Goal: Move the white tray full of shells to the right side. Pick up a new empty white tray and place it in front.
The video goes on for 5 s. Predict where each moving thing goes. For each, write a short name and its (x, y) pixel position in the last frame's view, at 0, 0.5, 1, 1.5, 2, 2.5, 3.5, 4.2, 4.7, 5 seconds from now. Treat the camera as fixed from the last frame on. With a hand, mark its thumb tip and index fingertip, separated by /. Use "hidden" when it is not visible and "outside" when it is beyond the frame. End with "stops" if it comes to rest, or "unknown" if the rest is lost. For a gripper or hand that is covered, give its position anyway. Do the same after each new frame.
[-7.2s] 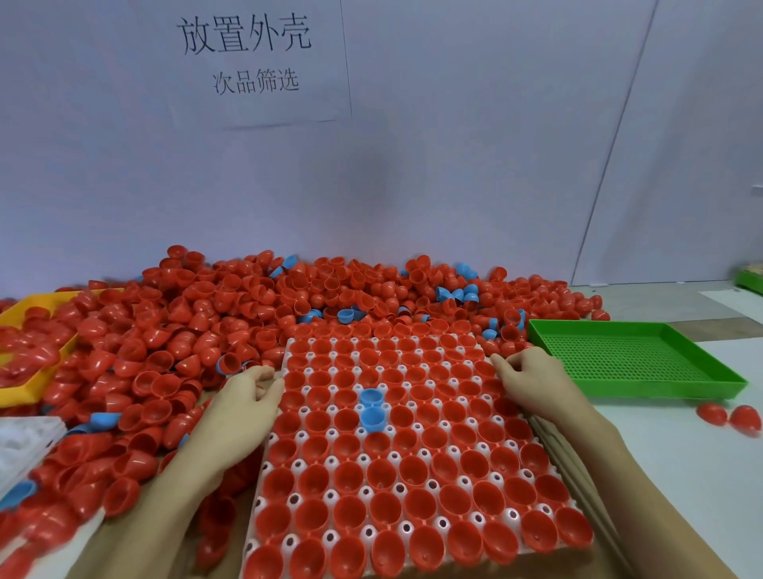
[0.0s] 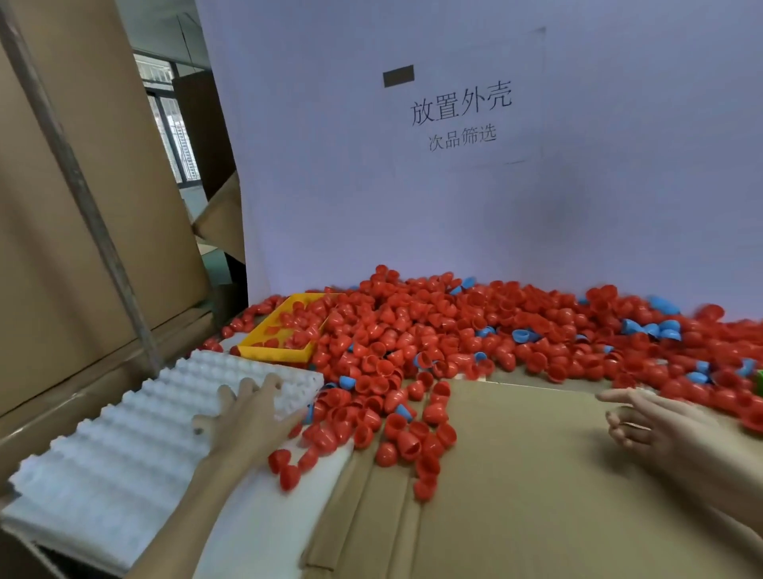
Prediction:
white perforated tray: (167, 436) (377, 441) (648, 447) (612, 440) (619, 427) (608, 472) (588, 448) stops
red hinged shell: hidden hidden hidden hidden hidden hidden hidden hidden (518, 311) (559, 396)

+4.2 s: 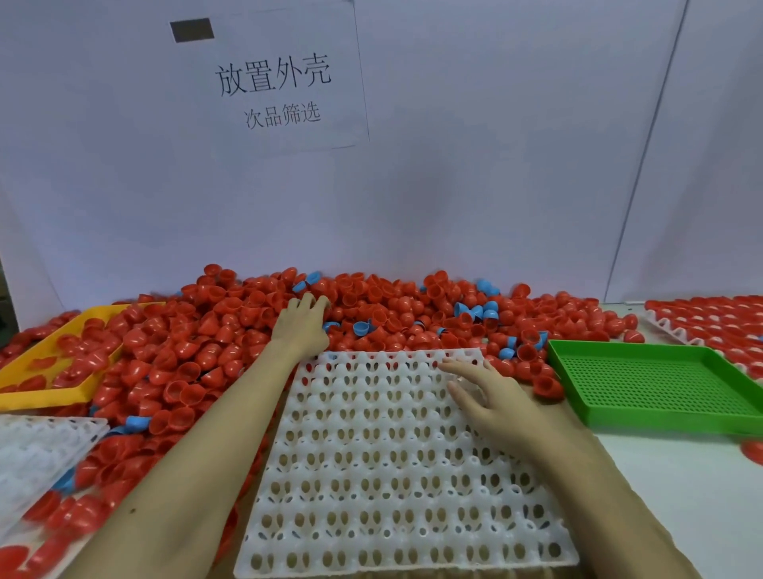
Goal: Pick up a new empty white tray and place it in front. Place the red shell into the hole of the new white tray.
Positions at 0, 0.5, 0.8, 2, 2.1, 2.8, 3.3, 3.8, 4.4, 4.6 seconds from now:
red hinged shell: hidden (341, 308) (360, 406) (364, 391) (361, 392) (366, 397) (368, 391) (364, 395) (313, 360) (313, 363)
red hinged shell: hidden hidden (405, 396) (424, 373) (424, 374) hidden hidden hidden hidden hidden
left hand: (318, 330)/(323, 307) (340, 314)/(344, 304) (394, 397)/(399, 364) (398, 399)/(382, 349) (399, 394)/(382, 356) (399, 398)/(399, 383) (393, 384)/(366, 383) (376, 394)/(375, 385) (310, 355)/(318, 345) (307, 354)/(319, 346)
right hand: (446, 385)/(437, 362) (449, 386)/(437, 365) (455, 384)/(442, 357) (441, 376)/(433, 385) (442, 373)/(431, 385) (413, 418)/(400, 408) (402, 418)/(398, 384) (383, 431)/(396, 368) (396, 439)/(404, 383) (397, 438)/(405, 385)

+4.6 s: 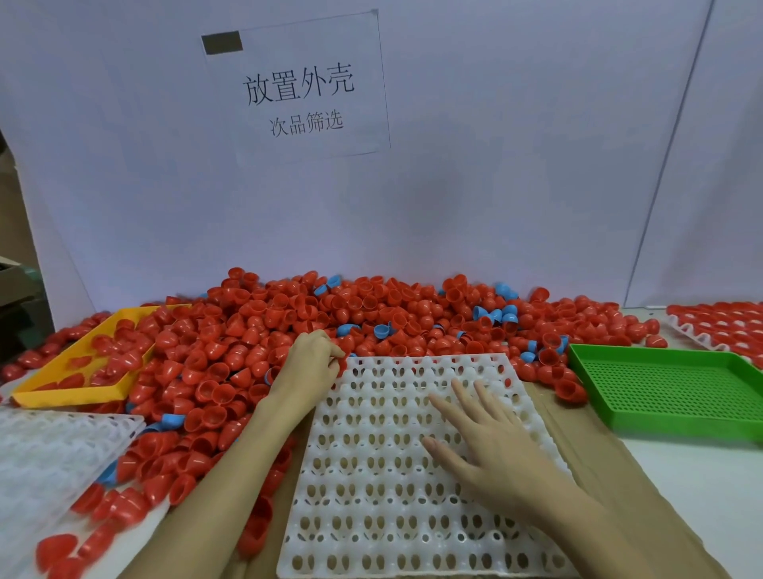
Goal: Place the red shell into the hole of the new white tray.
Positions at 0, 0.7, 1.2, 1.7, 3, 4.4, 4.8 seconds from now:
red hinged shell: hidden hidden (416, 357) (409, 408) (400, 402) (357, 365) (357, 365)
left hand: (331, 355)/(341, 348) (401, 336)/(393, 328) (414, 367)/(419, 363) (418, 419)/(400, 390) (400, 407)/(408, 394) (396, 320)/(403, 302) (407, 336)/(406, 324)
right hand: (424, 438)/(428, 387) (427, 433)/(429, 386) (434, 422)/(439, 369) (434, 420)/(424, 390) (470, 385)/(448, 348) (446, 416)/(427, 400) (446, 416)/(427, 403)

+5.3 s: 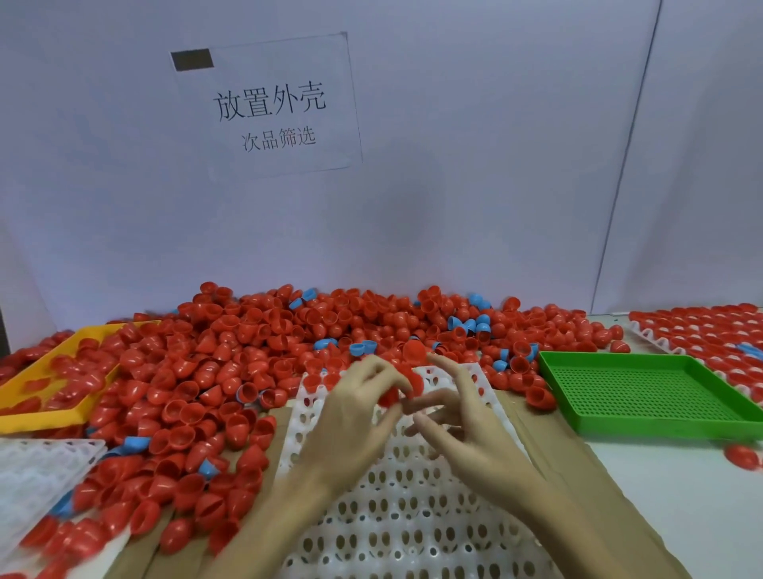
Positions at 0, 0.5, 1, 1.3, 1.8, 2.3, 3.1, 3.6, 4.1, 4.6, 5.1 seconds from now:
red hinged shell: (411, 368) (417, 411) (434, 400) (430, 404) (394, 413) (393, 416) (387, 412) (359, 374) (352, 379) stops
red hinged shell: (389, 395) (388, 438) (308, 386) hidden hidden hidden hidden hidden hidden hidden hidden
left hand: (406, 397)/(413, 392) (406, 446)/(411, 434) (310, 403)/(317, 392) (273, 397)/(269, 378) (398, 433)/(398, 390) (398, 428)/(382, 400) (366, 402)/(365, 391) (337, 414)/(330, 396) (338, 414)/(333, 402) (345, 415)/(340, 385) (344, 416)/(333, 388)
right hand: (413, 412)/(422, 357) (423, 402)/(426, 393) (442, 393)/(431, 385) (437, 395)/(425, 392) (403, 418)/(393, 403) (418, 395)/(393, 395) (394, 416)/(379, 412) (364, 366)/(358, 360) (375, 377)/(366, 379) (345, 397)/(352, 360) (336, 392)/(340, 361)

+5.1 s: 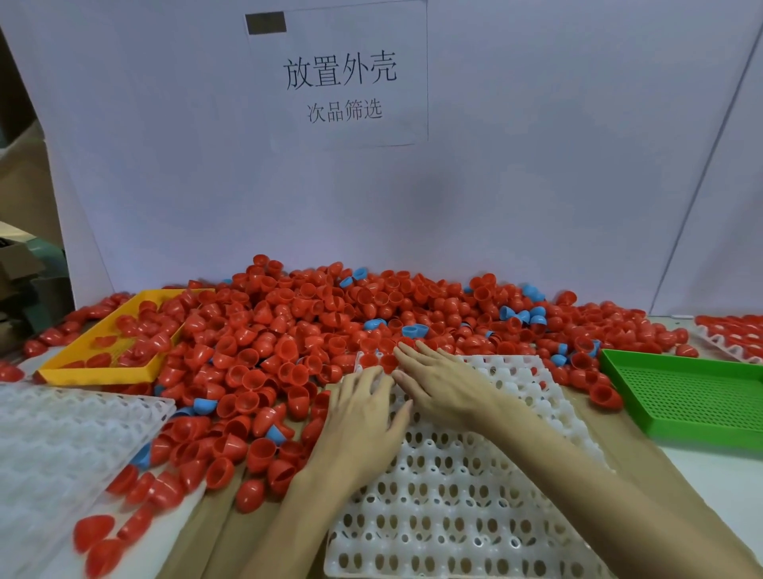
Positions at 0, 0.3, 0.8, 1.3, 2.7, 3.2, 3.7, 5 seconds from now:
red hinged shell: hidden hidden hidden hidden (462, 386) (457, 387) (455, 387) (433, 358)
left hand: (408, 397)/(393, 369) (408, 397)/(397, 371) (400, 382)/(391, 364) (311, 381)/(304, 361) (373, 371)/(380, 363) (473, 410)/(464, 370) (452, 392)/(449, 358) (431, 415)/(419, 392)
right hand: (397, 372)/(397, 343) (401, 354)/(397, 336) (527, 369)/(496, 378) (526, 370)/(497, 387) (469, 396)/(472, 363) (467, 401)/(465, 368) (470, 399)/(468, 369) (448, 350)/(436, 353)

